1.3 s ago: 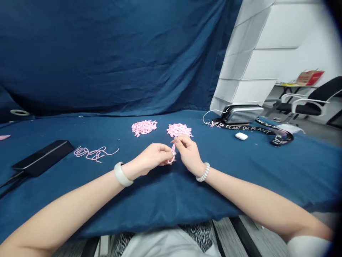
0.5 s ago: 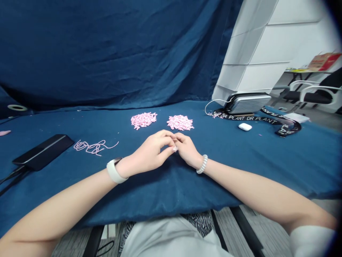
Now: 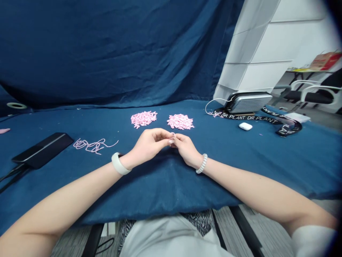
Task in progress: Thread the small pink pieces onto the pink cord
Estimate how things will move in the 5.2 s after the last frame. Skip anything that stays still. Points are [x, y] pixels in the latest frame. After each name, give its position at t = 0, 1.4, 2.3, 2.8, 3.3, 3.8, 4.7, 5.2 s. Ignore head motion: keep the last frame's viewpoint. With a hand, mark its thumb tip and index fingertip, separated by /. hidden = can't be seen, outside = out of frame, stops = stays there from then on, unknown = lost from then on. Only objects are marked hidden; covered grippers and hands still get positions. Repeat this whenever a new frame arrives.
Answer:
short folded pink cord: [172, 138] [170, 145] [169, 146] [168, 139] [167, 140] [167, 141] [170, 145] hidden
left hand: [174, 141]/[174, 139] [173, 148]/[171, 148] [172, 146]/[167, 146] [169, 141]/[166, 142] [166, 140]/[165, 140] [170, 141]/[165, 143] [173, 146]/[170, 147] [168, 140]/[165, 141]
right hand: [169, 137]/[169, 143] [169, 140]/[168, 144] [166, 138]/[170, 151] [169, 137]/[172, 144] [168, 141]/[168, 143] [170, 140]/[169, 141] [172, 145]/[172, 147] [170, 147]/[170, 147]

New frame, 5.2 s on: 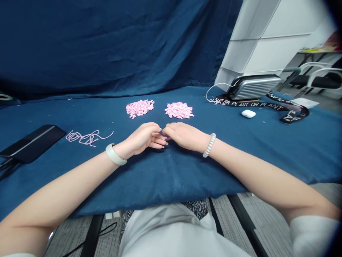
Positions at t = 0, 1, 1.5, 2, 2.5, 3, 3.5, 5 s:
right hand: [167, 137]/[167, 137] [164, 145]/[163, 145] [165, 143]/[163, 146] [161, 136]/[164, 140] [165, 133]/[168, 135] [165, 129]/[170, 133] [165, 131]/[169, 135] [168, 132]/[173, 135]

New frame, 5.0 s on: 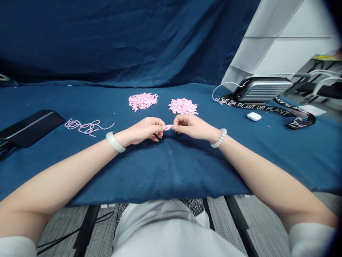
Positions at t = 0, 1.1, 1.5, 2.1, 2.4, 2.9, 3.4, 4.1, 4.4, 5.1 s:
short folded pink cord: [169, 127] [170, 124] [170, 126] [174, 123] [174, 122] [173, 121] [172, 126] [172, 125] stops
left hand: [167, 130]/[166, 131] [174, 127]/[170, 133] [175, 127]/[170, 136] [174, 131]/[173, 138] [173, 129]/[174, 137] [173, 129]/[173, 132] [169, 120]/[176, 129] [176, 130]/[174, 133] [174, 130]/[174, 133] [173, 128]/[174, 129]
right hand: [172, 128]/[176, 131] [174, 115]/[172, 128] [168, 120]/[175, 130] [176, 113]/[179, 120] [177, 114]/[177, 113] [177, 114]/[176, 112] [175, 117]/[171, 112] [173, 118]/[175, 124] [171, 123]/[175, 123] [171, 122]/[172, 127]

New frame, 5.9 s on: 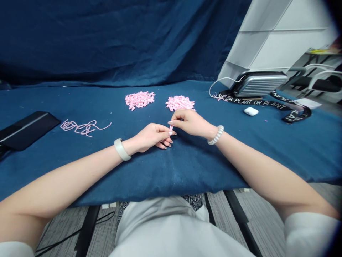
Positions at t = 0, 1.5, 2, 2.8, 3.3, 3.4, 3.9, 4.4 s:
short folded pink cord: [171, 129] [166, 133] [168, 129] [172, 122] [172, 129] [170, 128] [168, 124] [166, 132]
left hand: [175, 134]/[176, 135] [173, 129]/[172, 134] [173, 130]/[172, 134] [173, 130]/[172, 135] [172, 131]/[175, 136] [171, 126]/[175, 131] [165, 120]/[166, 125] [174, 127]/[173, 130]
right hand: [169, 123]/[174, 127] [169, 123]/[171, 126] [170, 120]/[172, 115] [175, 113]/[178, 108] [170, 124]/[171, 116] [170, 125]/[171, 117] [171, 117]/[174, 112] [171, 119]/[171, 116]

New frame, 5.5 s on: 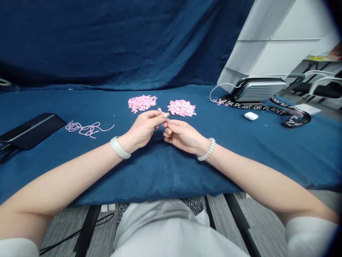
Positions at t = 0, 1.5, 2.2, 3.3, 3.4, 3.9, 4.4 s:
short folded pink cord: [164, 116] [169, 121] [170, 135] [170, 133] [170, 132] [169, 125] [168, 123]
left hand: [169, 116]/[166, 120] [170, 121]/[164, 123] [174, 137]/[169, 137] [173, 133]/[167, 134] [173, 133]/[167, 134] [170, 126]/[166, 126] [170, 125]/[169, 125]
right hand: [165, 123]/[167, 127] [170, 116]/[175, 123] [165, 130]/[169, 134] [164, 125]/[170, 134] [164, 126]/[170, 134] [169, 118]/[176, 128] [172, 122]/[173, 128]

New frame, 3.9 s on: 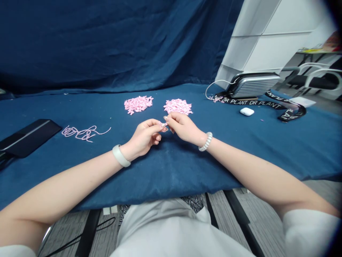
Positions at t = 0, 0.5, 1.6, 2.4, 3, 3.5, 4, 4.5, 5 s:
short folded pink cord: [165, 125] [163, 123] [162, 126] [162, 127] hidden hidden hidden [169, 124] [166, 116]
left hand: [166, 126]/[161, 127] [165, 125]/[164, 125] [166, 125]/[159, 129] [164, 125]/[161, 127] [157, 112]/[161, 120] [159, 116]/[160, 121] [153, 117]/[157, 119] [161, 117]/[162, 119] [166, 116]/[164, 116]
right hand: [164, 118]/[171, 127] [167, 122]/[168, 128] [167, 127]/[167, 129] [166, 129]/[165, 127] [169, 131]/[167, 133] [168, 130]/[170, 132] [168, 126]/[173, 129] [169, 124]/[175, 130] [172, 118]/[171, 124]

